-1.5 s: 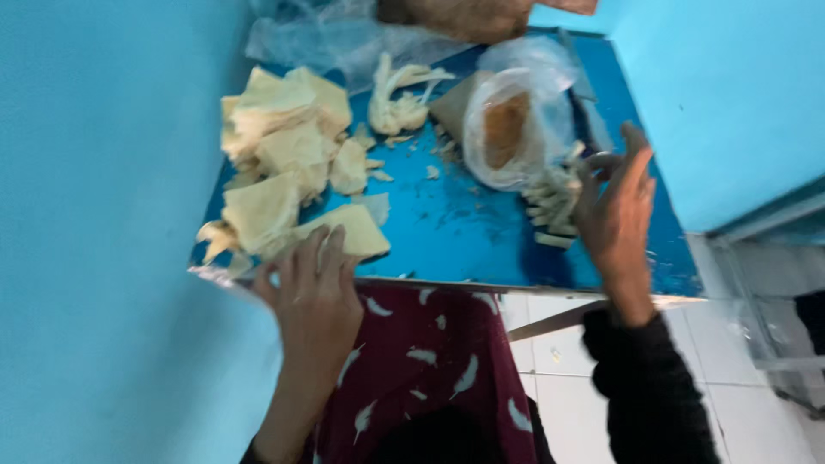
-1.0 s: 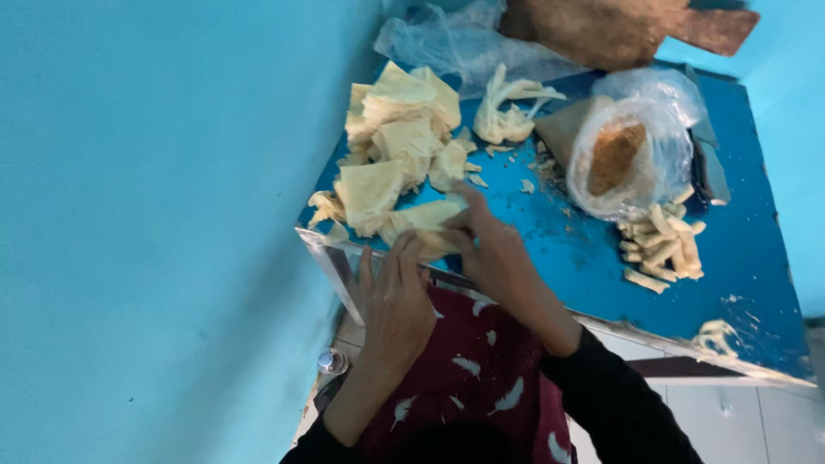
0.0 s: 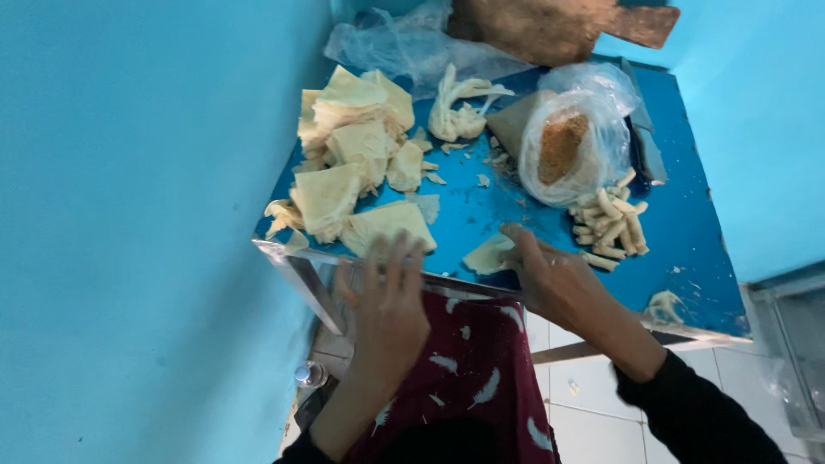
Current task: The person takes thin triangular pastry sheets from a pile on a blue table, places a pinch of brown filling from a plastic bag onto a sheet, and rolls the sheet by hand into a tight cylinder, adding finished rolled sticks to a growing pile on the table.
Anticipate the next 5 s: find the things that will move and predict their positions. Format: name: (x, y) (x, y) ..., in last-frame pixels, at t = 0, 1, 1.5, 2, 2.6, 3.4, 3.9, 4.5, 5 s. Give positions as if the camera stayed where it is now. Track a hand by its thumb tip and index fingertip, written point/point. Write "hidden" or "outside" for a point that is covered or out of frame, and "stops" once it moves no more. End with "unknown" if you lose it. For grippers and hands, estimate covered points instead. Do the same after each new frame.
thin triangular pastry sheet: (490, 255) (577, 151) (508, 263) (514, 271) (517, 276) (516, 271) (515, 275) (516, 272) (505, 267)
thin triangular pastry sheet: (487, 258) (518, 252) (520, 245) stops
left hand: (406, 291)/(417, 245) (500, 307)/(505, 265) (485, 289)/(487, 275) (487, 298)/(488, 285) (482, 302)/(494, 291) (485, 296)/(493, 288) (490, 300)/(491, 286) (491, 299)/(487, 289) (490, 292)/(482, 284)
right hand: (517, 265)/(511, 226) (598, 174)/(627, 136) (550, 285)/(553, 246) (767, 335)/(720, 304) (559, 248)/(515, 228) (594, 223)/(565, 213) (560, 171)/(571, 125) (541, 237)/(548, 196) (522, 310)/(535, 268)

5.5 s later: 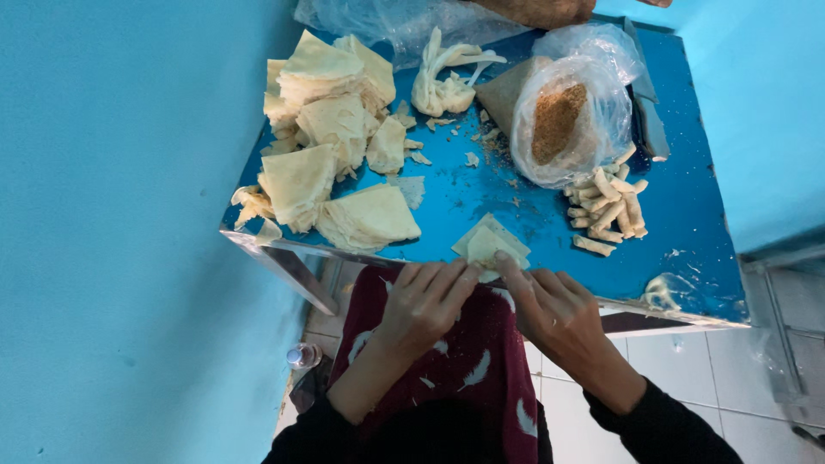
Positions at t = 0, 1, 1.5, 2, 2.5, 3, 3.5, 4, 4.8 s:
thin triangular pastry sheet: (490, 249) (489, 246) (489, 244) (488, 241) (490, 238) (506, 226) (512, 204) hidden hidden
left hand: (465, 284)/(472, 264) (475, 259)/(478, 258) (464, 256)/(470, 257) (463, 255)/(469, 247) (463, 263)/(464, 254) (483, 288)/(475, 230) (464, 283)/(469, 264) (456, 286)/(476, 257) (462, 260)/(451, 254)
right hand: (521, 283)/(508, 251) (501, 262)/(502, 191) (507, 259)/(505, 205) (503, 260)/(501, 213) (511, 251)/(508, 217) (534, 269)/(502, 209) (522, 207)/(544, 163) (574, 162)/(584, 125) (518, 200)/(530, 183)

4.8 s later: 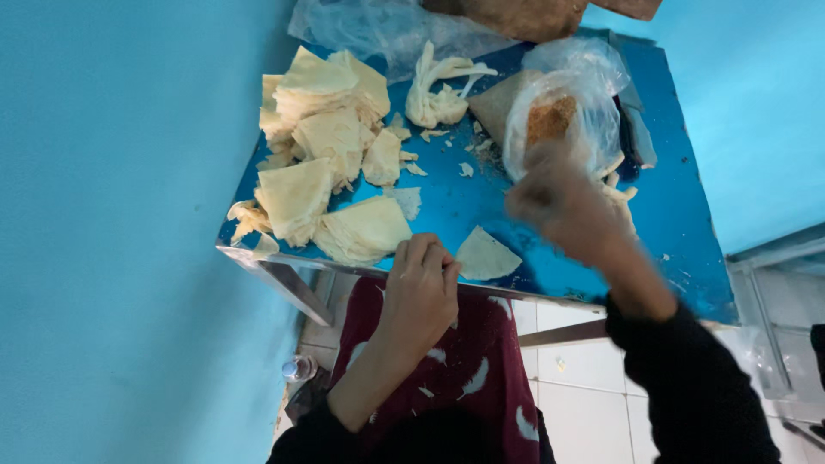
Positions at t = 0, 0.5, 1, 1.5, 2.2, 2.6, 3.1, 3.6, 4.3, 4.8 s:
thin triangular pastry sheet: (486, 255) (486, 259) (488, 259) (482, 252) (483, 244) (483, 244) (483, 257) (492, 221) (538, 244) (538, 244)
left hand: (458, 268)/(447, 262) (455, 264)/(444, 261) (469, 274)/(469, 244) (463, 261)/(473, 249) (464, 255)/(469, 248) (464, 238)/(461, 232) (462, 288)/(460, 268) (424, 251)/(404, 213) (366, 262)/(361, 233) (366, 265)/(370, 229)
right hand: (511, 207)/(522, 191) (525, 264)/(516, 237) (521, 264)/(515, 219) (498, 282)/(501, 225) (493, 253)/(496, 215) (493, 249)/(489, 202) (503, 268)/(498, 233) (507, 229)/(507, 203) (384, 221)/(387, 174) (396, 215)/(393, 176)

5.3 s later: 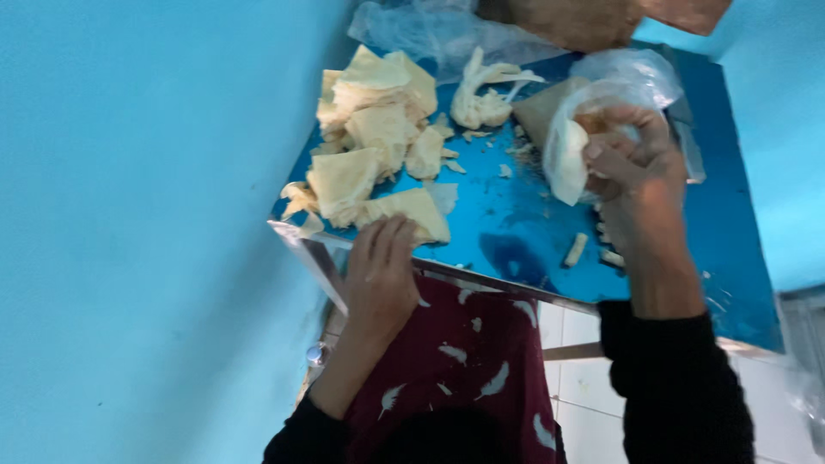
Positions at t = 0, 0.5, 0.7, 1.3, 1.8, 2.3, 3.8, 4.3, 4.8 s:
thin triangular pastry sheet: (575, 250) (575, 250) (575, 250) (575, 250) (575, 250) (643, 202) hidden hidden hidden
thin triangular pastry sheet: (570, 162) (491, 260) (496, 266) (594, 242) (526, 250) (522, 259) (517, 267) (521, 266) (524, 260)
thin triangular pastry sheet: (567, 164) (490, 260) (493, 266) (431, 234) (402, 216) stops
left hand: (408, 245)/(410, 220) (490, 265)/(494, 245) (482, 264)/(489, 240) (416, 234)/(423, 222) (475, 266)/(493, 245) (498, 289)/(504, 269) (491, 291)/(503, 278) (493, 287)/(499, 282) (494, 283)/(495, 276)
right hand: (591, 154)/(606, 120) (509, 261)/(515, 219) (513, 261)/(522, 225) (626, 234)/(647, 205) (590, 262)/(583, 226) (653, 213)/(685, 161) (545, 265)/(506, 232) (547, 259)/(500, 238) (598, 263)/(551, 251)

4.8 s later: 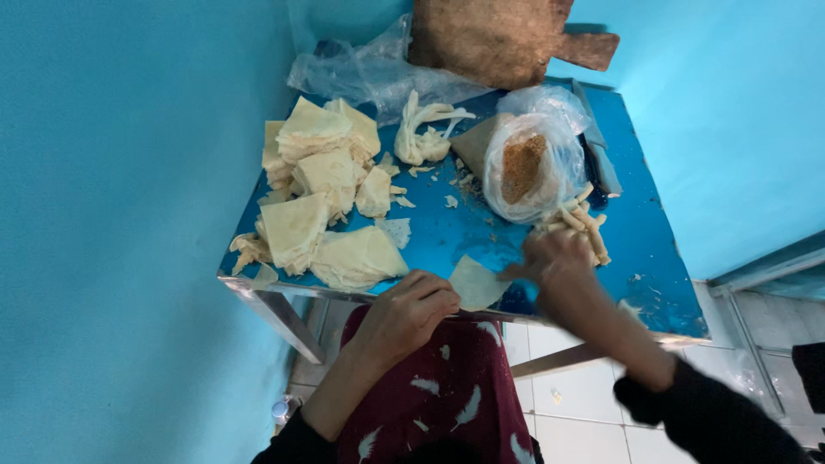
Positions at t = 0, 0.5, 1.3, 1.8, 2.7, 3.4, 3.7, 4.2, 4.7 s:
thin triangular pastry sheet: (477, 284) (474, 285) (474, 285) (471, 283) (470, 278) (467, 276) (463, 273) (469, 295) (454, 275)
left hand: (452, 310)/(452, 302) (453, 306)/(450, 300) (447, 299)/(437, 295) (442, 294)/(433, 294) (454, 291)/(462, 284) (457, 276)/(453, 279) (456, 284)/(450, 276) (449, 324)/(448, 308) (431, 276)/(403, 234)
right hand: (544, 277)/(501, 271) (495, 164)/(512, 130) (497, 241)/(498, 228) (515, 289)/(506, 257) (493, 296)/(474, 244) (480, 281)/(472, 234) (478, 283)/(475, 242) (489, 303)/(486, 265) (483, 282)/(466, 245)

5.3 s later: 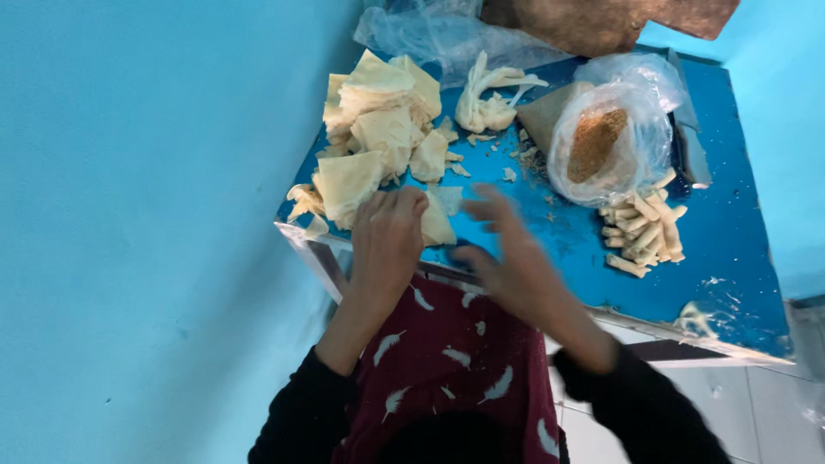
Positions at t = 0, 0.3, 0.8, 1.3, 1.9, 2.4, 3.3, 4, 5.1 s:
thin triangular pastry sheet: (425, 214) (421, 208) (531, 193) (543, 270) (544, 273) (543, 273) (543, 272) (524, 263) (535, 262)
left hand: (424, 206)/(420, 201) (406, 216)/(401, 207) (418, 216)/(418, 196) (509, 307)/(521, 274) (513, 308)/(525, 280) (513, 310)/(523, 283) (514, 280)/(512, 269) (505, 268)/(494, 262) (513, 280)/(526, 273)
right hand: (470, 252)/(482, 206) (448, 220)/(449, 173) (551, 181)/(548, 136) (694, 309)/(666, 273) (731, 324)/(679, 285) (591, 271)/(553, 241) (573, 154)/(606, 104) (530, 278)/(539, 243) (554, 288)/(565, 232)

